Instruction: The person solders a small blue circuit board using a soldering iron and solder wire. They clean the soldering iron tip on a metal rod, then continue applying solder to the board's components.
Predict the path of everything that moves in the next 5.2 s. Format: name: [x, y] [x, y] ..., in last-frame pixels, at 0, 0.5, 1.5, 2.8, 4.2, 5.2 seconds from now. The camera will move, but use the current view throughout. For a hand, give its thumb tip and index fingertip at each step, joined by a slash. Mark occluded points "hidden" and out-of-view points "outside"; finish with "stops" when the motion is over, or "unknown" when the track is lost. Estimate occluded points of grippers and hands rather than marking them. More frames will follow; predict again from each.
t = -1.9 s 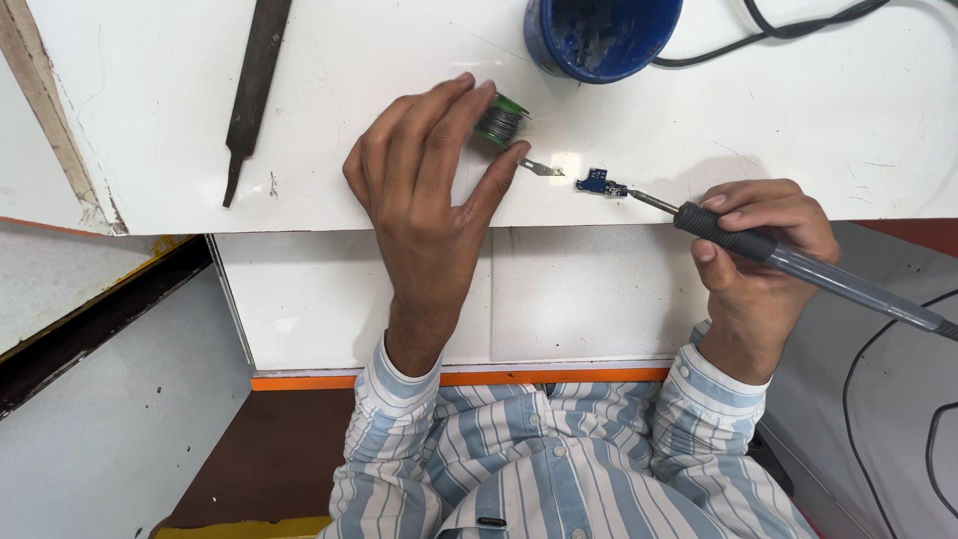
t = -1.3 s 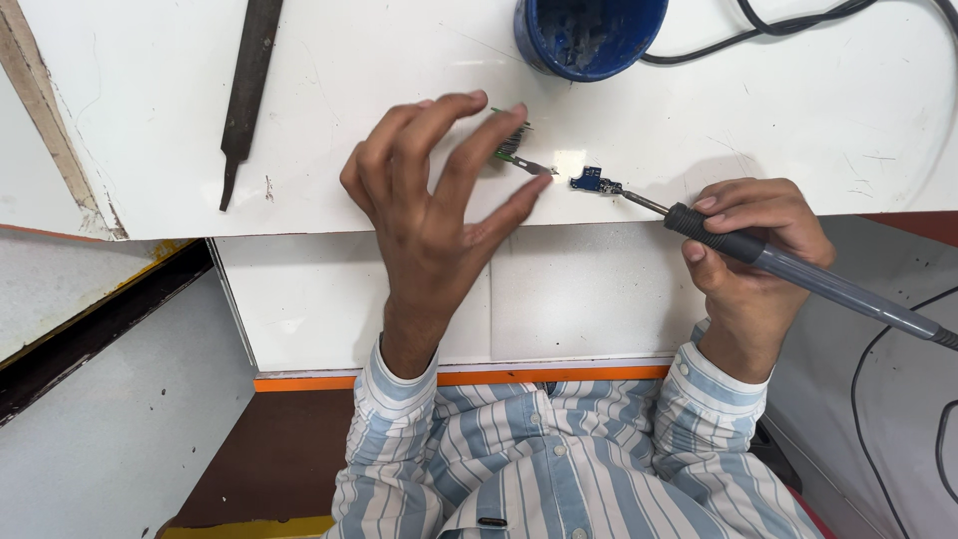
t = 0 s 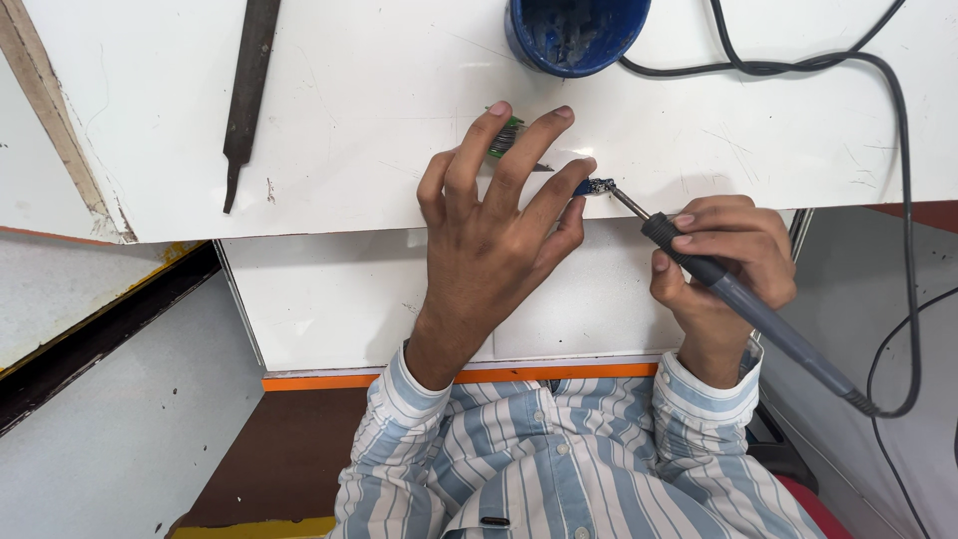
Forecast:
grey soldering iron: [730, 289] [668, 308] [688, 303] [687, 303] [663, 311] [665, 322]
left hand: [573, 202]/[570, 183] [581, 200]/[566, 182] [584, 201]/[570, 178] [591, 200]/[577, 182] [597, 196]/[577, 178] [600, 195]/[583, 177]
right hand: [652, 238]/[685, 237] [613, 268]/[639, 273] [632, 253]/[668, 248] [646, 250]/[679, 244] [621, 267]/[650, 265] [623, 268]/[657, 261]

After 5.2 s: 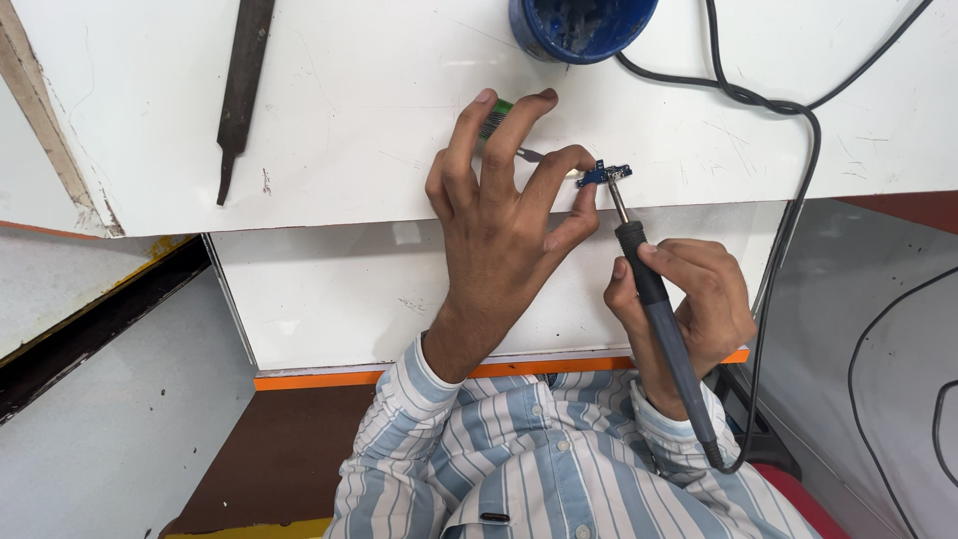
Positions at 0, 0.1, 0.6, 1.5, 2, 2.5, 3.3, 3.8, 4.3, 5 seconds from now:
grey soldering iron: [660, 314] [662, 318] [660, 317] [672, 321] [659, 319] [720, 311] [683, 312] [703, 311] [700, 306] [685, 312]
right hand: [618, 261]/[652, 254] [620, 262]/[653, 255] [619, 262]/[653, 257] [627, 265]/[662, 259] [623, 266]/[658, 261] [677, 253]/[713, 254] [637, 261]/[673, 256] [651, 261]/[685, 253] [651, 259]/[686, 250] [634, 259]/[673, 254]

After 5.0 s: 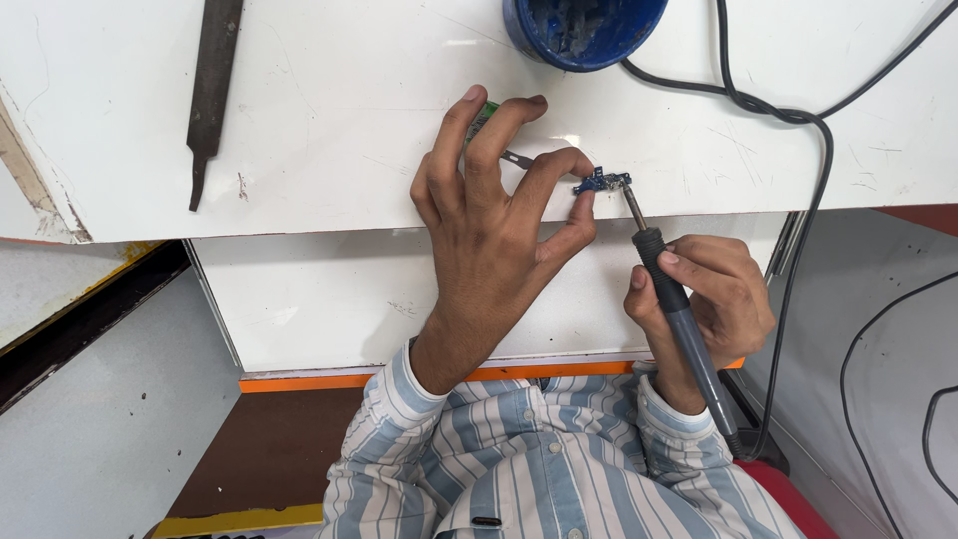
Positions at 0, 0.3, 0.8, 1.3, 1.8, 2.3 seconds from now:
grey soldering iron: [681, 317] [682, 317] [681, 319] [683, 316] [700, 312] [696, 317]
right hand: [631, 262]/[671, 258] [635, 263]/[675, 259] [634, 265]/[674, 262] [636, 265]/[675, 260] [651, 262]/[684, 259] [649, 266]/[689, 260]

